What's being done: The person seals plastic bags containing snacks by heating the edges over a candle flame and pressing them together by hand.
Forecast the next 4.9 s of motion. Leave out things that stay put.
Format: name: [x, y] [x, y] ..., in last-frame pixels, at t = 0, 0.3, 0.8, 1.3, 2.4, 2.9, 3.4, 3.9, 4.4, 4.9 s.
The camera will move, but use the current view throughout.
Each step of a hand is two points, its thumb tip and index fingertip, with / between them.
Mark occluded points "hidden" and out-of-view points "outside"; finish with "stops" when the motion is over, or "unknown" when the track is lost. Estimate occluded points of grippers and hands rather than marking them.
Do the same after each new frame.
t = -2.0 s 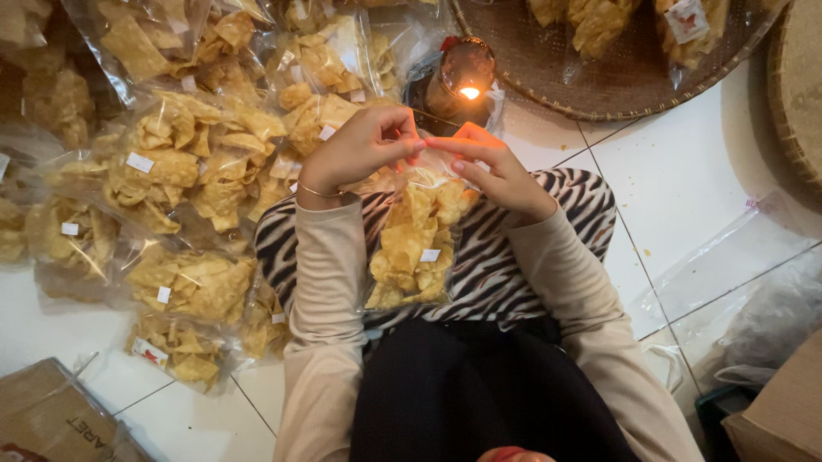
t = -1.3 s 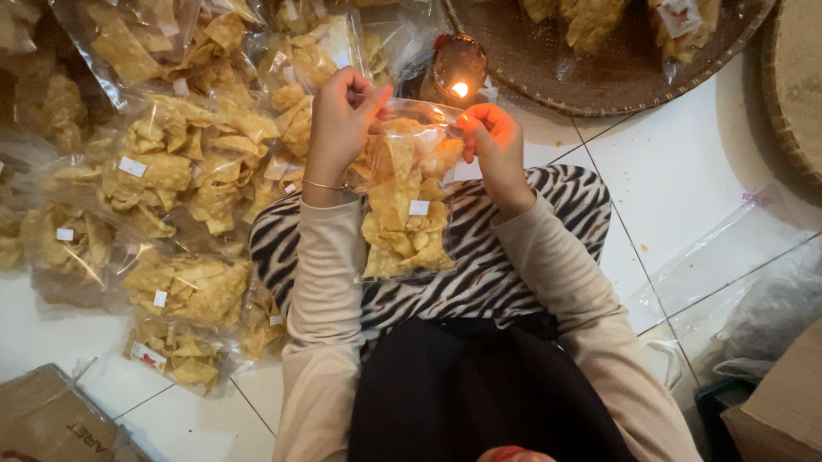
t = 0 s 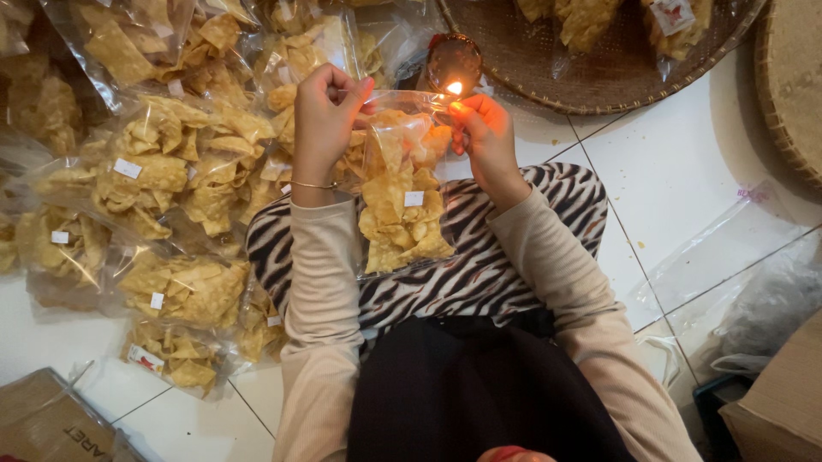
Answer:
clear bag of yellow chips: [405, 187] [404, 187] [408, 190] [420, 212] [419, 228] [79, 49] [54, 80] stops
clear bag of yellow chips: [677, 24] [677, 24] [677, 24] [677, 24] [677, 24] [677, 24] [677, 24] [677, 24] [677, 24] [684, 1]
left hand: [368, 78]/[355, 94] [366, 79]/[353, 93] [369, 84]/[359, 104] [393, 124]/[386, 143] [380, 148]/[363, 168] [40, 168]/[86, 168] [123, 107]/[135, 110] [195, 80]/[202, 86] [202, 69]/[212, 82] [208, 63]/[215, 77]
right hand: [459, 107]/[457, 113] [458, 107]/[457, 114] [456, 107]/[455, 114] [472, 134]/[468, 119] [489, 144]/[494, 143] [476, 144]/[482, 143] [510, 115]/[508, 108] [563, 42]/[568, 22] [613, 11]/outside outside

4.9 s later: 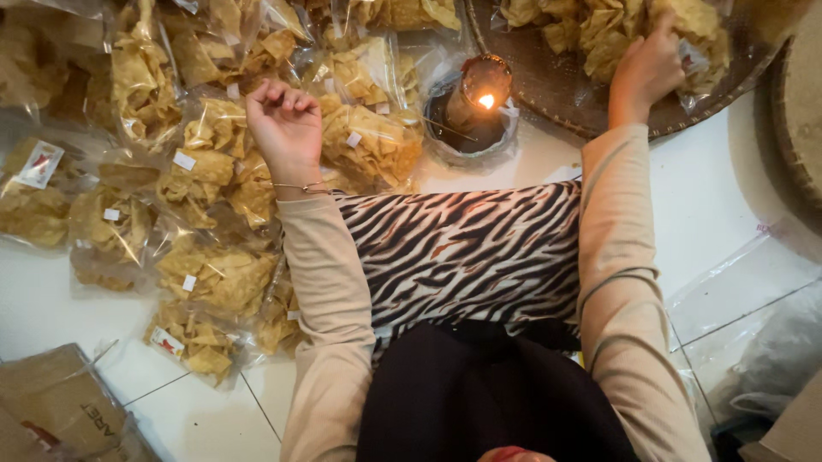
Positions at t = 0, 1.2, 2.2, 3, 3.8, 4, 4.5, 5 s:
clear bag of yellow chips: [694, 45] [652, 171] [525, 316] [517, 332] [493, 354] [484, 351] [484, 365] [472, 321]
left hand: [262, 82]/[266, 94] [425, 152]/[436, 143] [537, 223]/[520, 195] [508, 218]/[503, 215] [444, 248]/[445, 268] [427, 263]/[430, 279] [435, 268]/[436, 271] [437, 183]/[428, 186]
right hand: [642, 39]/[677, 5] [808, 166]/[788, 191] [526, 215]/[528, 214] [570, 237]/[558, 254] [536, 261]/[531, 284] [513, 260]/[517, 281] [466, 290]/[475, 276] [470, 190]/[468, 190]

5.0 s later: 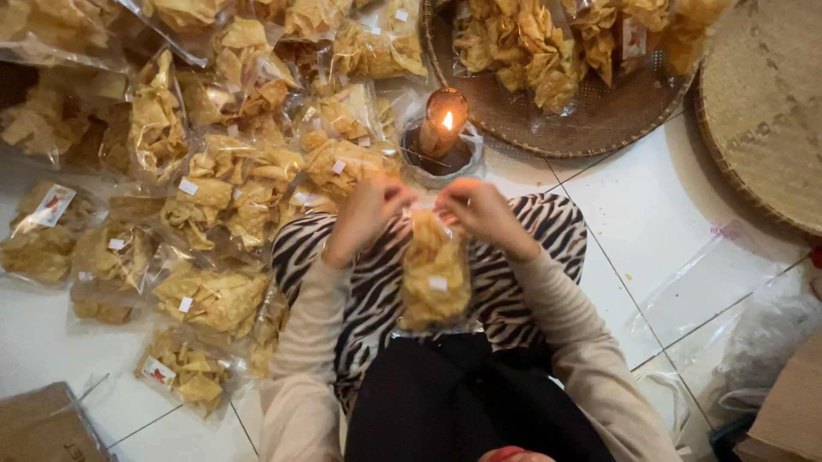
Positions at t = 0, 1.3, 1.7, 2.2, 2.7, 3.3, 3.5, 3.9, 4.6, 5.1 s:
clear bag of yellow chips: [435, 269] [422, 209] [426, 208] [431, 206] [434, 207] [435, 210] [435, 211] [436, 212] [434, 221] [433, 213]
left hand: [412, 198]/[404, 202] [423, 125]/[416, 129] [426, 125]/[416, 130] [431, 125]/[420, 128] [435, 125]/[423, 126] [436, 127]/[424, 129] [435, 129]/[425, 131] [437, 127]/[427, 129] [438, 146]/[434, 148] [437, 138]/[427, 138]
right hand: [440, 201]/[439, 204] [451, 130]/[450, 143] [453, 131]/[454, 141] [465, 138]/[462, 142] [473, 148]/[472, 150] [478, 158]/[477, 159] [479, 159]/[478, 161] [480, 162]/[481, 164] [454, 150]/[454, 152] [453, 139]/[452, 139]

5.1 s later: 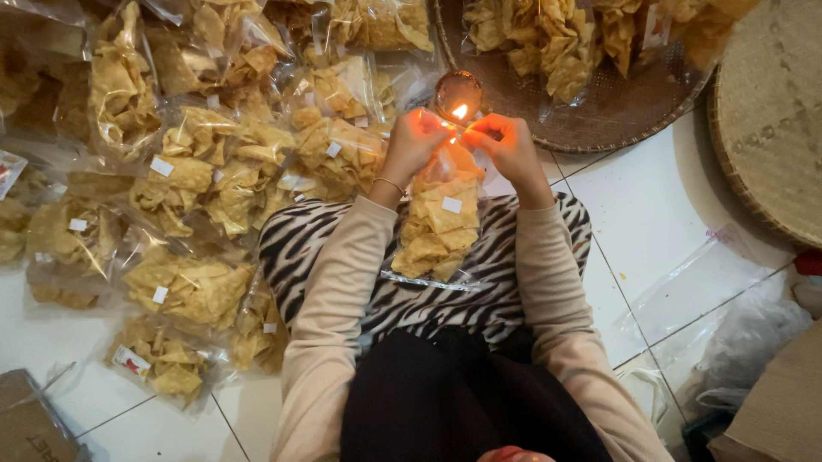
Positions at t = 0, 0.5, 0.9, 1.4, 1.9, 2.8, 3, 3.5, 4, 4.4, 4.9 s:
left hand: [450, 131]/[438, 128] [422, 106]/[422, 119] [429, 117]/[430, 116] [447, 128]/[442, 126] [434, 113]/[431, 115] [431, 111]/[428, 112] [430, 112]/[426, 113] [424, 110]/[421, 110] [418, 112]/[415, 113] [415, 113]/[410, 109] [409, 114]/[405, 107]

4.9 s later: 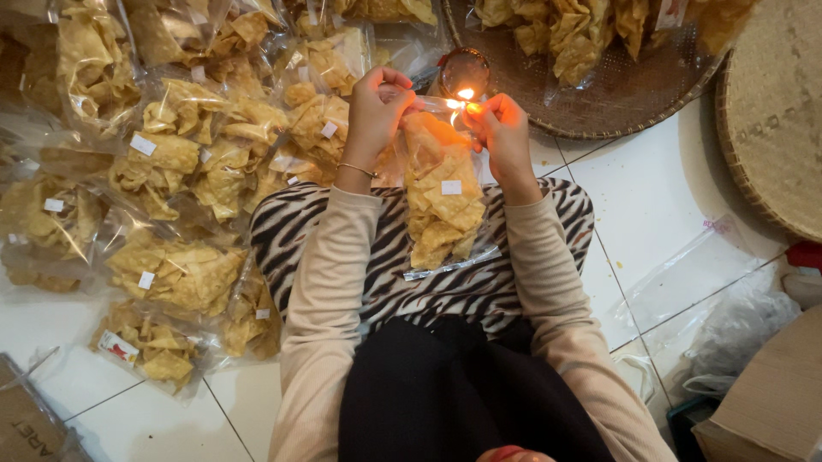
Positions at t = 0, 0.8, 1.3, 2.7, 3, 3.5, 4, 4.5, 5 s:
clear bag of yellow chips: [443, 189] [440, 193] [438, 215] [432, 193] [430, 190] [429, 191] [428, 192] [428, 193] [437, 216]
left hand: [410, 93]/[406, 85] [400, 95]/[399, 91] [422, 119]/[424, 112] [413, 101]/[407, 103] [409, 99]/[405, 100] [405, 102]/[401, 104] [404, 107]/[398, 108] [402, 112]/[395, 111] [416, 131]/[416, 131]
right hand: [476, 105]/[481, 113] [480, 110]/[483, 113] [490, 146]/[473, 125] [471, 114]/[474, 117] [472, 111]/[475, 113] [465, 111]/[474, 115] [463, 111]/[473, 116] [460, 114]/[470, 118] [483, 133]/[479, 122]

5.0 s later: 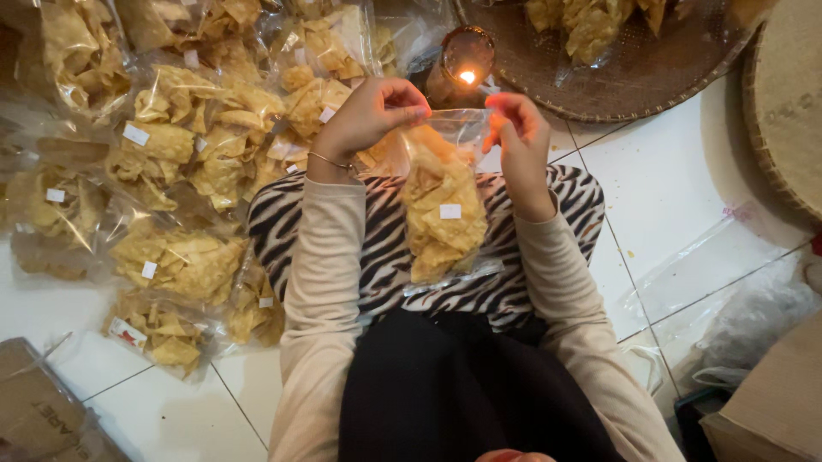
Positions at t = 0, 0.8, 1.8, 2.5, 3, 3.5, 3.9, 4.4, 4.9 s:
clear bag of yellow chips: [443, 205] [443, 213] [271, 24] stops
clear bag of yellow chips: [595, 26] [595, 26] [595, 26] [595, 26] [595, 26] outside outside outside outside
left hand: [422, 114]/[422, 114] [424, 121]/[394, 137] [188, 73]/[201, 88] [216, 52]/[186, 45] [241, 34]/[207, 21] [244, 33]/[209, 19] [252, 32]/[223, 16] [275, 31]/[250, 13] [307, 31]/[279, 8]
right hand: [494, 115]/[489, 104] [493, 121]/[496, 115] [541, 92]/[546, 95] [531, 46]/[542, 29] [542, 14]/outside [540, 12]/outside [575, 5]/outside outside outside

